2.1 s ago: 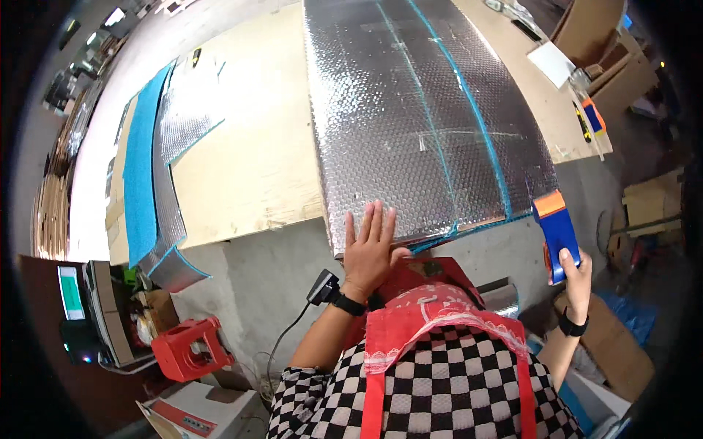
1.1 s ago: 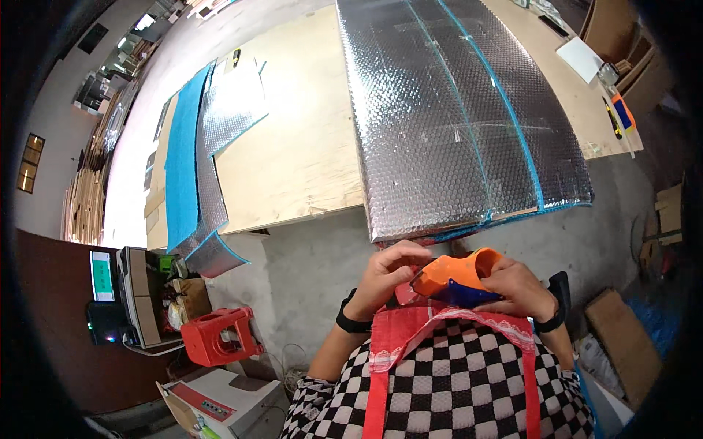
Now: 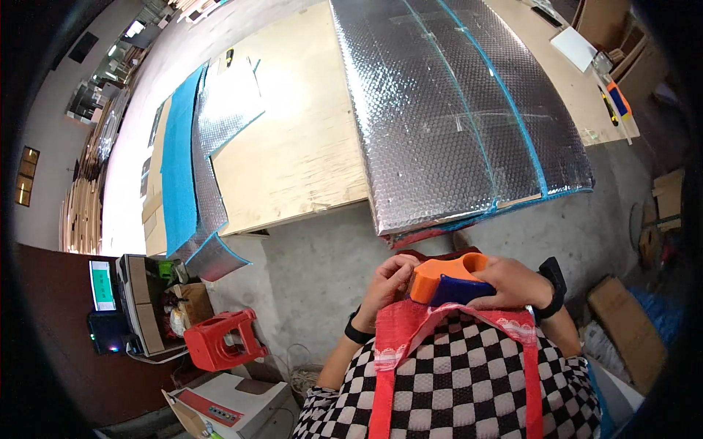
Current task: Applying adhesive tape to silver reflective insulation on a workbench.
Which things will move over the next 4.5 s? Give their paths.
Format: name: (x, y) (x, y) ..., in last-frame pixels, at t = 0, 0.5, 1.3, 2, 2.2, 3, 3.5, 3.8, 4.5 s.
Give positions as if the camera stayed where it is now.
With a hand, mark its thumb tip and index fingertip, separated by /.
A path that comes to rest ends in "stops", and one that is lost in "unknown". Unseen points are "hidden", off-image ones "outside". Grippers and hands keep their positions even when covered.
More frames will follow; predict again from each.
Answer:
orange and blue tape dispenser: (450, 280) (496, 241) (494, 228) (491, 230) (490, 229) (563, 199) (583, 195) (602, 184) (610, 187)
left hand: (406, 265)/(413, 266) (356, 245)/(357, 243) (368, 217)/(357, 207) (449, 252)/(450, 224) (439, 248)/(447, 224) (449, 238)/(431, 225) (496, 216)/(497, 196) (535, 211)/(538, 188) (573, 199)/(568, 168)
right hand: (468, 310)/(471, 283) (508, 268)/(517, 248) (503, 252)/(514, 235) (492, 253)/(508, 237) (492, 257)/(508, 240) (571, 221)/(574, 203) (597, 212)/(595, 194) (614, 197)/(612, 185) (623, 202)/(621, 188)

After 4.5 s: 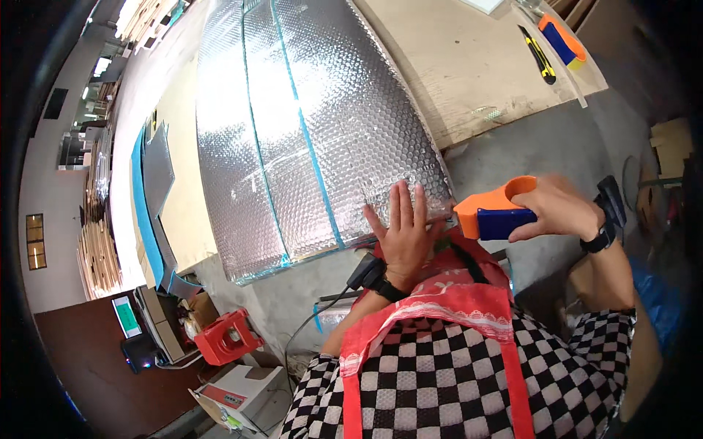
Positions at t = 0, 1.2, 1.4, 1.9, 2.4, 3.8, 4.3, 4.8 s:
orange and blue tape dispenser: (495, 211) (466, 200) (487, 200) (355, 240) (246, 267) (254, 268) (528, 181) (531, 185)
left hand: (441, 222)/(418, 187) (419, 257)/(422, 242) (422, 229)/(420, 218) (359, 228)/(355, 220) (239, 268)/(235, 263) (324, 291)/(318, 276) (364, 236)/(325, 219) (450, 211)/(441, 176)
right hand: (516, 238)/(525, 209) (465, 190)/(457, 188) (479, 192)/(470, 188) (494, 235)/(489, 227) (404, 271)/(403, 266) (252, 275)/(252, 269) (543, 201)/(504, 166) (524, 185)/(523, 178)

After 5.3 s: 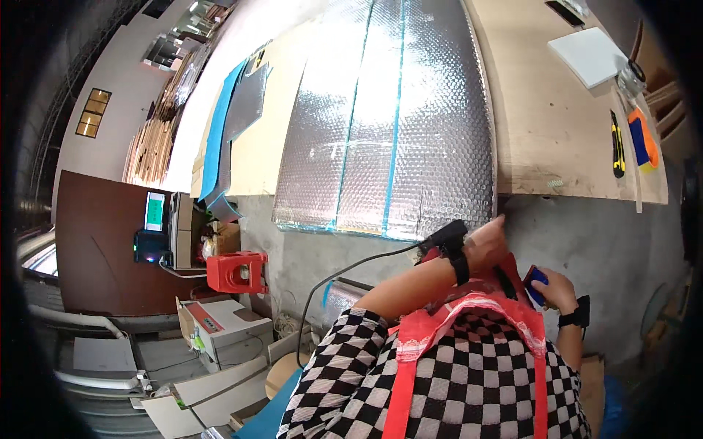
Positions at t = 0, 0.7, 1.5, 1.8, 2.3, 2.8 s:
orange and blue tape dispenser: (536, 285) (522, 274) (525, 273) (551, 224) (548, 225) (583, 179)
left hand: (495, 260)/(484, 256) (366, 202)/(339, 187) (484, 255)/(497, 223) (484, 253)/(496, 222) (476, 245)/(496, 222) (371, 263)/(371, 249)
right hand: (536, 284)/(538, 269) (520, 273)/(527, 255) (527, 277)/(536, 254) (545, 244)/(566, 210) (546, 235)/(560, 204) (574, 178)/(585, 151)

